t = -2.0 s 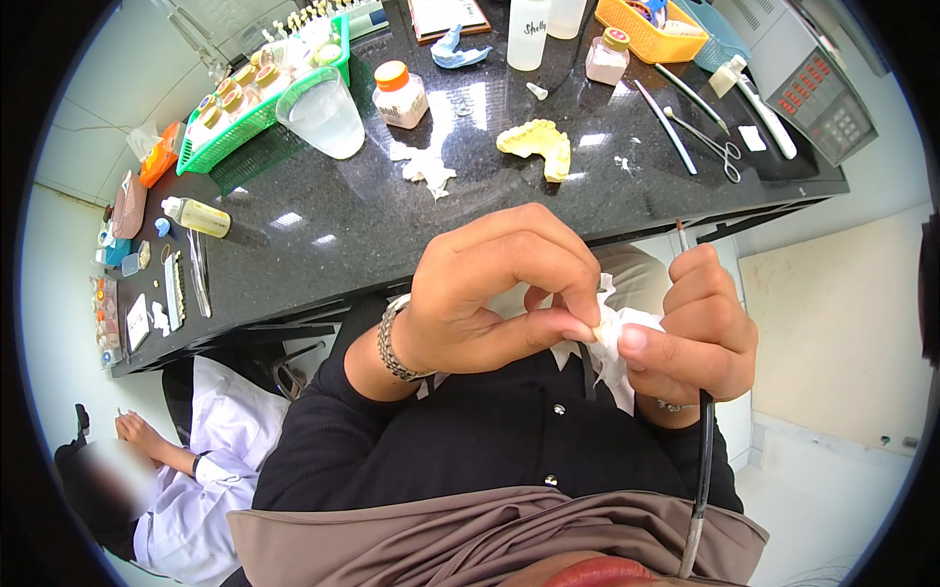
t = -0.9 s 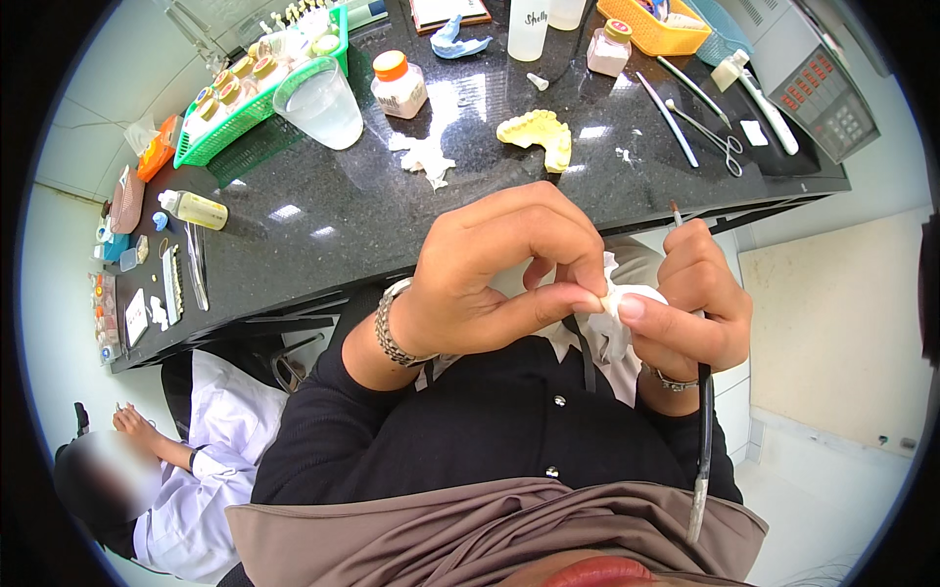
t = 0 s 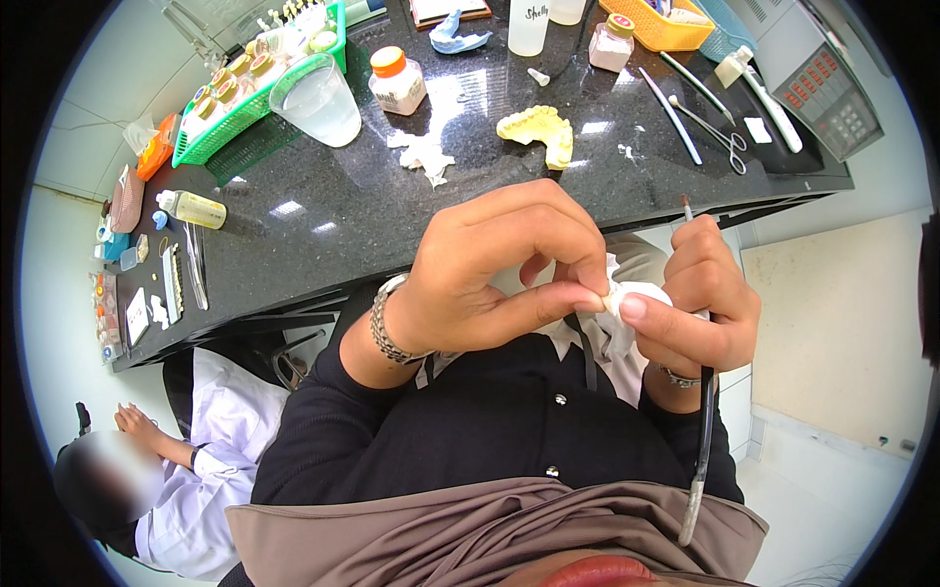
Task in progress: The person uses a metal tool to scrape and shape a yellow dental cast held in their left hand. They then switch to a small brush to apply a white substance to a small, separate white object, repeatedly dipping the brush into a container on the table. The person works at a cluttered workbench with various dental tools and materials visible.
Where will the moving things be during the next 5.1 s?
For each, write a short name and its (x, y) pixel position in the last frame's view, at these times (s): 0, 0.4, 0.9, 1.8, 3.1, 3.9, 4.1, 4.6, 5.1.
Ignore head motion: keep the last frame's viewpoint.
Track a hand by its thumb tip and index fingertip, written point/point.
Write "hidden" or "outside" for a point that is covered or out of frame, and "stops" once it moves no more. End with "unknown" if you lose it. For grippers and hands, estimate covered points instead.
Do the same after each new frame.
small tooth crown with tissue strip: (608, 304) (601, 309) (527, 257) (550, 212) (577, 225) (565, 227) stops
thin black-handled brush: (708, 376) (767, 340) (799, 289) (752, 79) (715, 131) (717, 143) (716, 144) (713, 134) (711, 129)
large crumpled white tissue: (624, 311) (691, 313) (741, 262) (687, 87) stops
right hand: (604, 317)/(619, 313) (709, 307)/(750, 294) (769, 254)/(784, 227) (743, 66)/(745, 70) (697, 134)/(708, 115) (696, 145)/(713, 129) (695, 147)/(714, 130) (690, 134)/(706, 123) (686, 130)/(704, 122)

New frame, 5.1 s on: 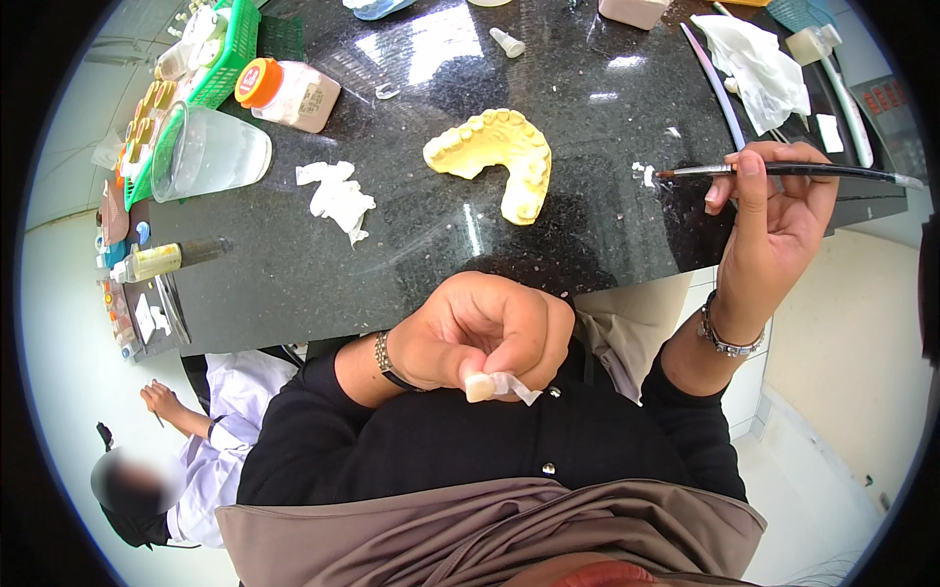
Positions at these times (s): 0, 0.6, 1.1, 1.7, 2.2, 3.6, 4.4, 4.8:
small tooth crown with tissue strip: (483, 386) (484, 385) (492, 381) (505, 369) (535, 372) (530, 371) (522, 367) (518, 365)
thin black-handled brush: (790, 169) (788, 170) (788, 169) (793, 265) (734, 288) (691, 391) (685, 408) (691, 395)
left hand: (449, 382)/(478, 380) (453, 377)/(480, 379) (457, 373)/(488, 378) (483, 357)/(509, 372) (516, 363)/(534, 371) (501, 376)/(528, 346) unknown
right hand: (749, 159)/(781, 151) (744, 158)/(778, 151) (748, 158)/(777, 147) (813, 287)/(826, 229) (769, 296)/(767, 202) (671, 407)/(725, 372) (670, 429)/(714, 394) (682, 422)/(722, 382)

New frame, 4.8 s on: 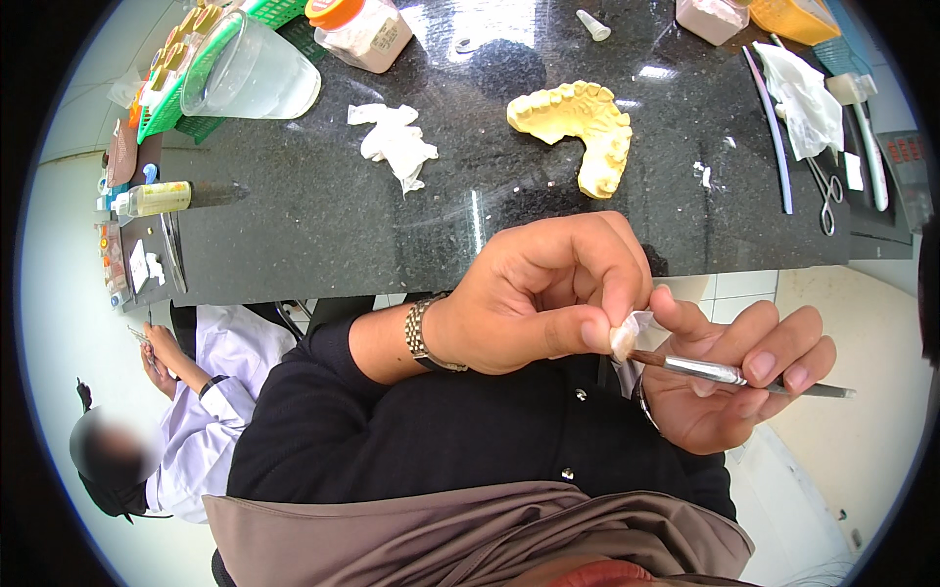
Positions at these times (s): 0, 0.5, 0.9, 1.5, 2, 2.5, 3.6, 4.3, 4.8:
small tooth crown with tissue strip: (623, 338) (605, 334) (604, 336) (597, 272) (598, 274) (601, 295) (606, 298) (611, 301) (614, 296)
thin black-handled brush: (759, 380) (752, 393) (754, 392) (923, 260) (776, 377) (703, 382) (706, 372) (708, 376) (776, 359)
left hand: (596, 339)/(618, 315) (589, 322)/(607, 323) (589, 323)/(604, 322) (580, 282)/(584, 278) (575, 288)/(570, 259) (575, 313)/(584, 266) (572, 315)/(583, 261) (578, 321)/(588, 264) (595, 303)/(588, 299)

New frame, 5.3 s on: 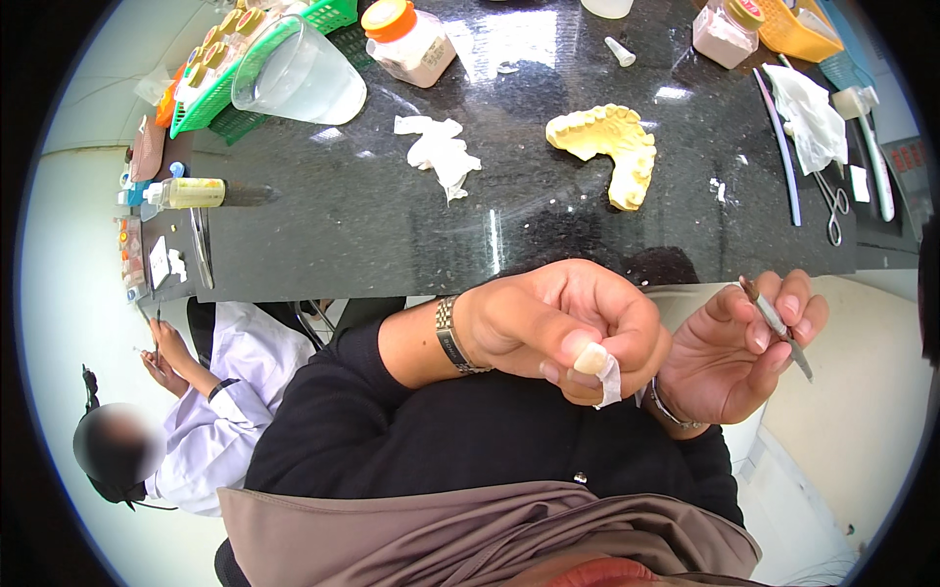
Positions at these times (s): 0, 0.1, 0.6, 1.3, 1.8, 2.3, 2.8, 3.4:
small tooth crown with tissue strip: (593, 360) (592, 358) (624, 367) (683, 306) (615, 363) (202, 450) (132, 381) (118, 328)
thin black-handled brush: (786, 338) (788, 337) (830, 309) (831, 283) (829, 302) (855, 267) (858, 239) (861, 236)
left hand: (581, 342)/(589, 369) (580, 342)/(588, 368) (628, 356)/(610, 359) (657, 300)/(661, 290) (594, 353)/(569, 373) (192, 469)/(203, 423) (136, 394)/(133, 379) (121, 338)/(122, 322)
right hand: (790, 359)/(798, 332) (791, 361)/(799, 333) (842, 323)/(846, 307) (810, 254)/(828, 257) (805, 264)/(818, 266) (829, 218)/(838, 219) (827, 194)/(836, 191) (833, 195)/(838, 193)

